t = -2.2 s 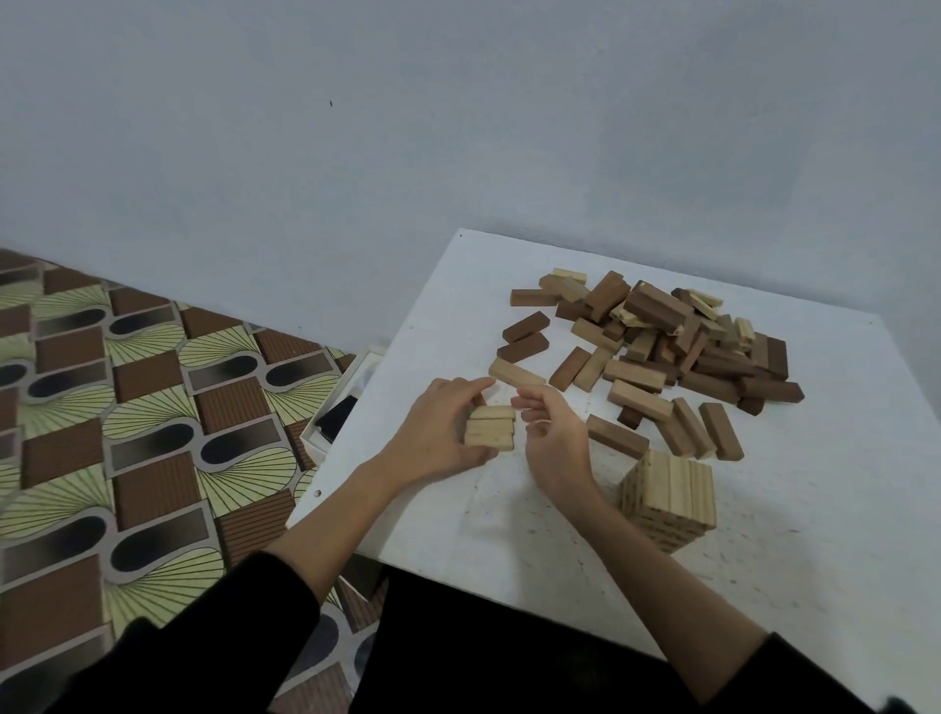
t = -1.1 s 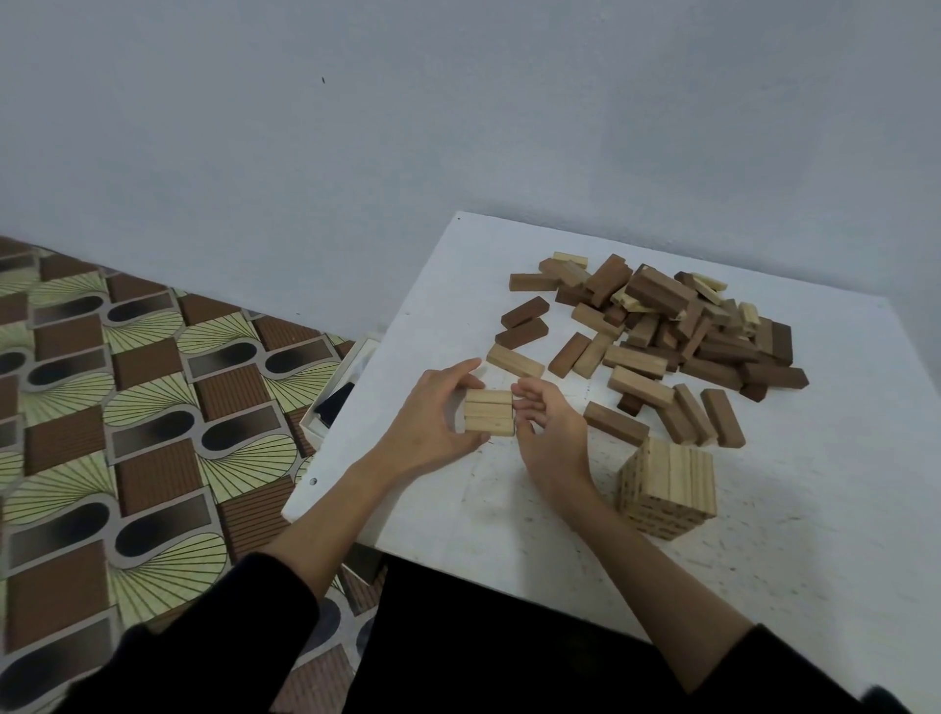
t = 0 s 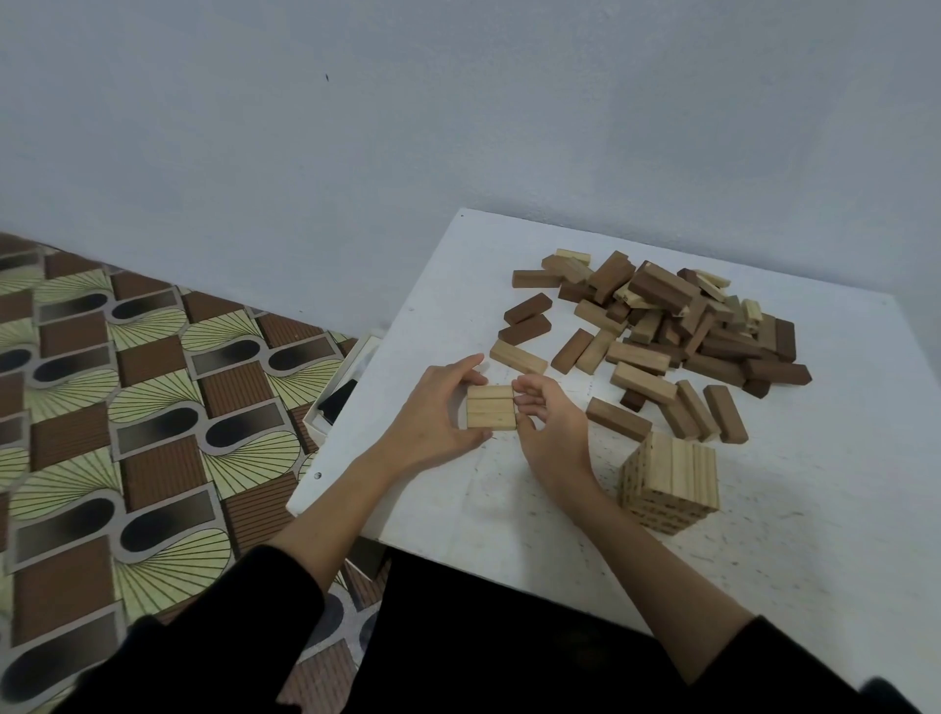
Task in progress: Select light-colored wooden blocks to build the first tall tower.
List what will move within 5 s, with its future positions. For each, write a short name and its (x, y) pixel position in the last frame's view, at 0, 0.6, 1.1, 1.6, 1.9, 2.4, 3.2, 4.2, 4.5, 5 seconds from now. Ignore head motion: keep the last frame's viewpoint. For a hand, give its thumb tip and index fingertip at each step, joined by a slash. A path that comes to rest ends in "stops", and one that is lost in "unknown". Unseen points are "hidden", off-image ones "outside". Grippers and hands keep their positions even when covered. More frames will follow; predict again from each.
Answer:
row of three light wooden blocks: (491, 408) (485, 403) (531, 340) (687, 448) (681, 458) stops
left hand: (488, 432)/(480, 356) (486, 424)/(474, 350) (539, 374)/(524, 273) (685, 486)/(707, 374) (678, 494)/(689, 381) (675, 499)/(685, 384) (689, 523)/(654, 394) (675, 527)/(647, 401) (665, 530)/(643, 404) (669, 506)/(660, 378)
right hand: (521, 416)/(513, 383) (525, 414)/(513, 372) (545, 362)/(547, 295) (694, 489)/(708, 396) (686, 493)/(710, 406) (680, 499)/(712, 406) (669, 511)/(716, 420) (659, 510)/(719, 419) (655, 518)/(710, 425) (673, 508)/(717, 399)

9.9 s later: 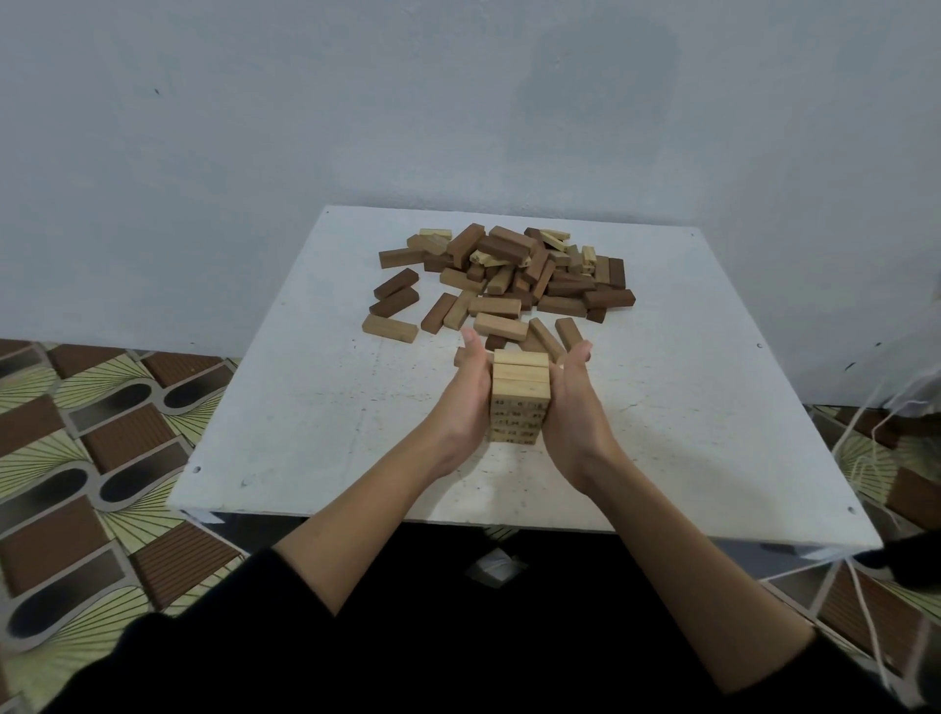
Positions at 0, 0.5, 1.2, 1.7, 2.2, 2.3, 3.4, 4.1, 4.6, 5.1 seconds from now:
left hand: (475, 330)/(540, 360) (473, 333)/(545, 364) (475, 334)/(547, 363) (520, 418)/(494, 335) (519, 418)/(516, 330) (521, 417)/(517, 329) (519, 414)/(504, 325) (516, 435)/(502, 338) (516, 434)/(502, 339) (522, 428)/(501, 335)
right hand: (574, 338)/(498, 352) (573, 342)/(497, 355) (571, 343)/(499, 362) (538, 381)/(549, 331) (513, 421)/(533, 325) (512, 420)/(534, 326) (519, 414)/(534, 325) (513, 440)/(529, 348) (509, 436)/(524, 346) (510, 434)/(526, 346)

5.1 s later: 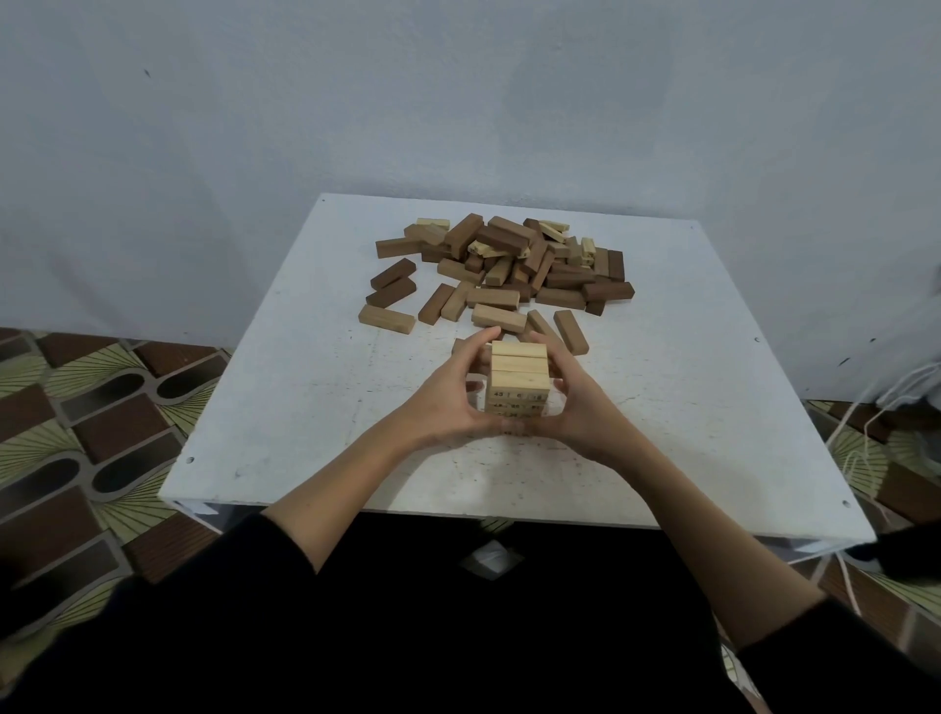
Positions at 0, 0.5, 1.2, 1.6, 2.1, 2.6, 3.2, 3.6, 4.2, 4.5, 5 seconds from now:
set of three light wooden blocks: hidden hidden hidden hidden (492, 250) (482, 230) (480, 236) (459, 228) (406, 365) (400, 376) (399, 377)
brown wooden block: (510, 227) (510, 227) (510, 227) (510, 228) (542, 271) stops
left hand: (520, 420)/(500, 326) (505, 429)/(492, 327) (454, 266)/(457, 255) (500, 254)/(479, 231) (494, 251)/(485, 241) (476, 233)/(472, 248) (488, 242)/(472, 254) (468, 237)/(451, 256) (382, 345)/(376, 363) (375, 365)/(371, 358) (401, 404)/(393, 334)
right hand: (508, 426)/(525, 338) (517, 435)/(529, 327) (528, 245)/(520, 233) (507, 251)/(505, 220) (533, 224)/(523, 217) (530, 222)/(524, 224) (502, 234)/(522, 230) (465, 232)/(471, 242) (415, 352)/(430, 333) (418, 362)/(424, 353) (422, 379)/(411, 336)

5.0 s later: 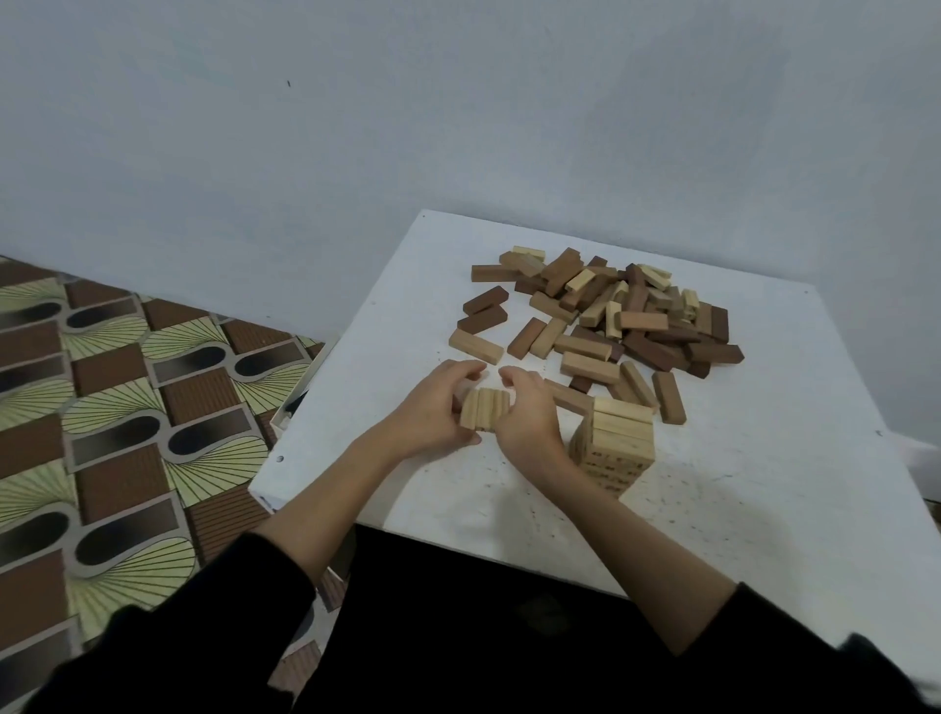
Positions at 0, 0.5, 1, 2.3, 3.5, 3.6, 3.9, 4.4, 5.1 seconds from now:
set of three light wooden blocks: (484, 409) (483, 411) (497, 348) (625, 420) stops
left hand: (483, 437)/(484, 364) (485, 433)/(485, 365) (496, 375)/(504, 286) (629, 460)/(634, 349) (595, 357)/(614, 373) (592, 352)/(624, 375) (601, 358)/(660, 400) (600, 362)/(656, 405) (604, 474)/(595, 362)
right hand: (506, 415)/(501, 369) (496, 424)/(487, 359) (514, 369)/(504, 280) (618, 454)/(640, 356) (692, 383)/(637, 372) (690, 383)/(621, 372) (680, 387)/(625, 407) (673, 386)/(606, 405) (608, 474)/(637, 376)

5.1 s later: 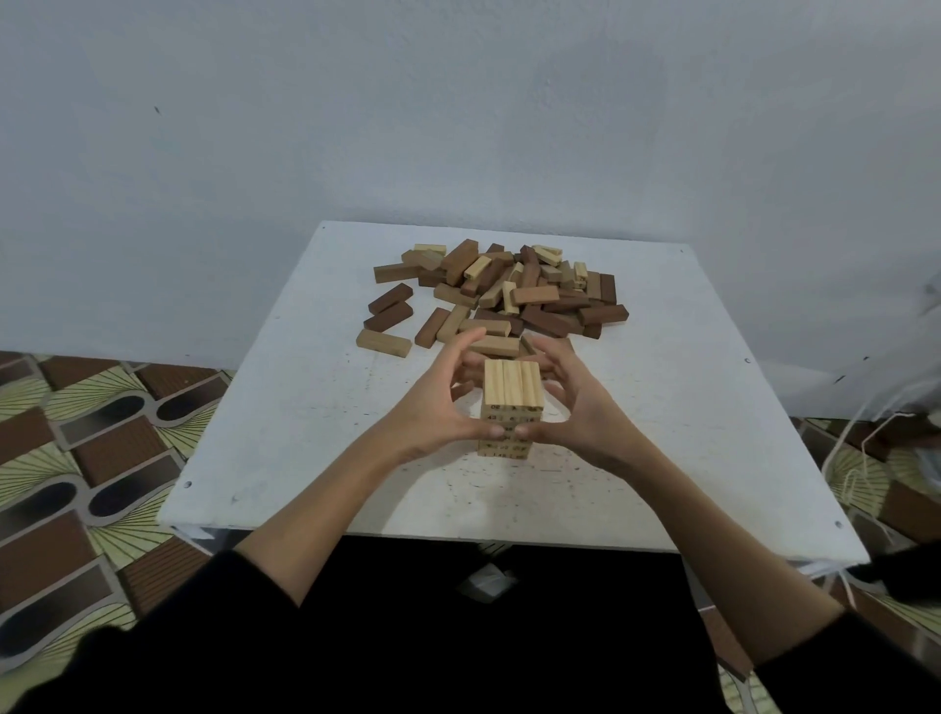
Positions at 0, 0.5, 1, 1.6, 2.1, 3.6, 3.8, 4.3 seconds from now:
light wooden block: (478, 266) (478, 266) (478, 266) (478, 266) (478, 266) (487, 256) (483, 241) (415, 248)
light wooden block: (547, 255) (547, 255) (547, 255) (547, 255) (547, 255) (544, 227) (507, 209) (396, 263)
left hand: (505, 435)/(485, 336) (512, 429)/(488, 331) (506, 441)/(486, 340) (512, 438)/(489, 339) (487, 325)/(479, 283) (494, 269)/(496, 233) (494, 261)/(485, 218) (429, 293)/(410, 237)
right hand: (506, 434)/(524, 342) (505, 432)/(519, 340) (508, 447)/(521, 351) (503, 442)/(521, 343) (527, 293)/(527, 268) (539, 239)/(565, 244) (506, 235)/(521, 228) (411, 276)/(424, 269)

